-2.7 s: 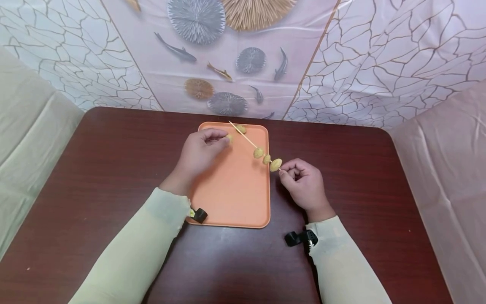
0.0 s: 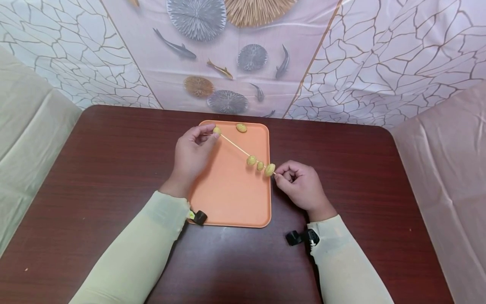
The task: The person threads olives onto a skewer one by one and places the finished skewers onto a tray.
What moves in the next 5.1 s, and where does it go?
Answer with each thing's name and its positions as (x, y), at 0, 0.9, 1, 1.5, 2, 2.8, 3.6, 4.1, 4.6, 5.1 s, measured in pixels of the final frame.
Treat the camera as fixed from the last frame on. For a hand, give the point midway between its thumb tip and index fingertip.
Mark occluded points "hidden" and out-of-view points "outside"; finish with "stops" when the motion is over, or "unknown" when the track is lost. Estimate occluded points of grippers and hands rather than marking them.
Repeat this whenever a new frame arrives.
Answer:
green olive: (217, 131) (219, 133) (220, 133) (222, 134) (225, 136) (229, 138) (235, 142) (238, 145) (241, 147) (244, 149)
left hand: (222, 131) (225, 133) (225, 134) (228, 135) (230, 136) (235, 139) (241, 142) (244, 145) (247, 147) (249, 150)

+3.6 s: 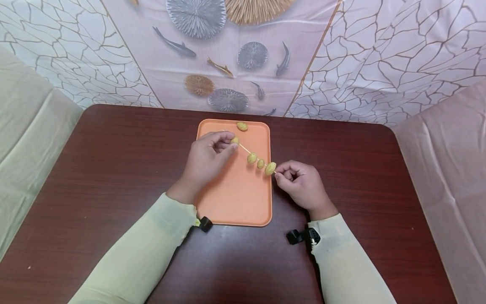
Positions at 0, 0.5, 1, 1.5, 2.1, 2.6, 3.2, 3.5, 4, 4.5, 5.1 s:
wooden skewer with green olives: (252, 158) (252, 157) (252, 158) (252, 157) (252, 156) (262, 147) (268, 142) (267, 141) (266, 142) (265, 144) (258, 151)
green olive: (235, 141) (238, 144) (242, 146) (245, 148) (245, 148) (255, 139) (262, 132) (261, 133) (260, 133) (259, 135) (251, 144)
green olive: (242, 127) (242, 127) (242, 127) (242, 127) (242, 127) (242, 127) (242, 127) (244, 125) (242, 125) (239, 123) (229, 132)
left hand: (241, 141) (244, 144) (248, 146) (250, 148) (251, 149) (245, 134) (246, 133) (248, 132) (245, 130) (243, 125) (236, 134)
right hand: (280, 174) (280, 174) (280, 174) (281, 174) (280, 172) (288, 166) (291, 163) (291, 163) (291, 163) (290, 164) (287, 168)

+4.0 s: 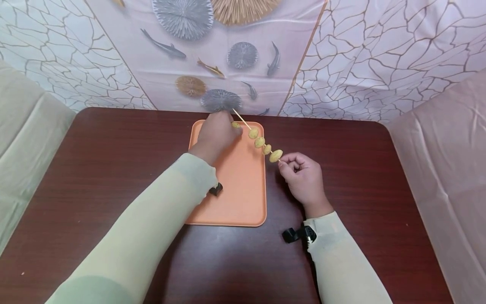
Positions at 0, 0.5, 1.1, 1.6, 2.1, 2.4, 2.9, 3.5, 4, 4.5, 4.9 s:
wooden skewer with green olives: (260, 142) (258, 144) (252, 151) (249, 155) stops
green olive: (254, 133) (252, 135) (244, 144) (241, 149) stops
green olive: (235, 125) (231, 123) (221, 133) (214, 132) (210, 130) (209, 129) (208, 129) (209, 130) (210, 129) (214, 134) (216, 135)
left hand: (239, 130) (236, 125) (229, 134) (221, 132) (216, 130) (215, 129) (215, 129) (216, 130) (217, 131) (221, 134) (224, 136)
right hand: (284, 162) (284, 164) (280, 167) (278, 170) stops

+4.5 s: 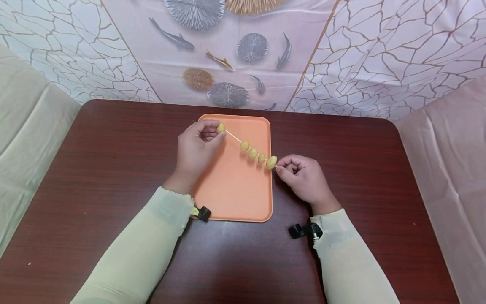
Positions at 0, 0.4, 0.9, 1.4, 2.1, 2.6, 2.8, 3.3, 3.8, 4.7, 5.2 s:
green olive: (221, 128) (223, 129) (226, 131) (229, 133) (232, 135) (234, 137) (235, 138) (235, 138) (234, 139) (237, 141) (249, 140)
left hand: (228, 129) (230, 131) (233, 133) (236, 134) (239, 137) (241, 139) (242, 139) (242, 140) (241, 141) (244, 142) (239, 139)
right hand: (281, 168) (281, 168) (282, 168) (282, 168) (281, 168) (282, 168) (282, 168) (281, 168) (280, 169) (277, 184) (282, 184)

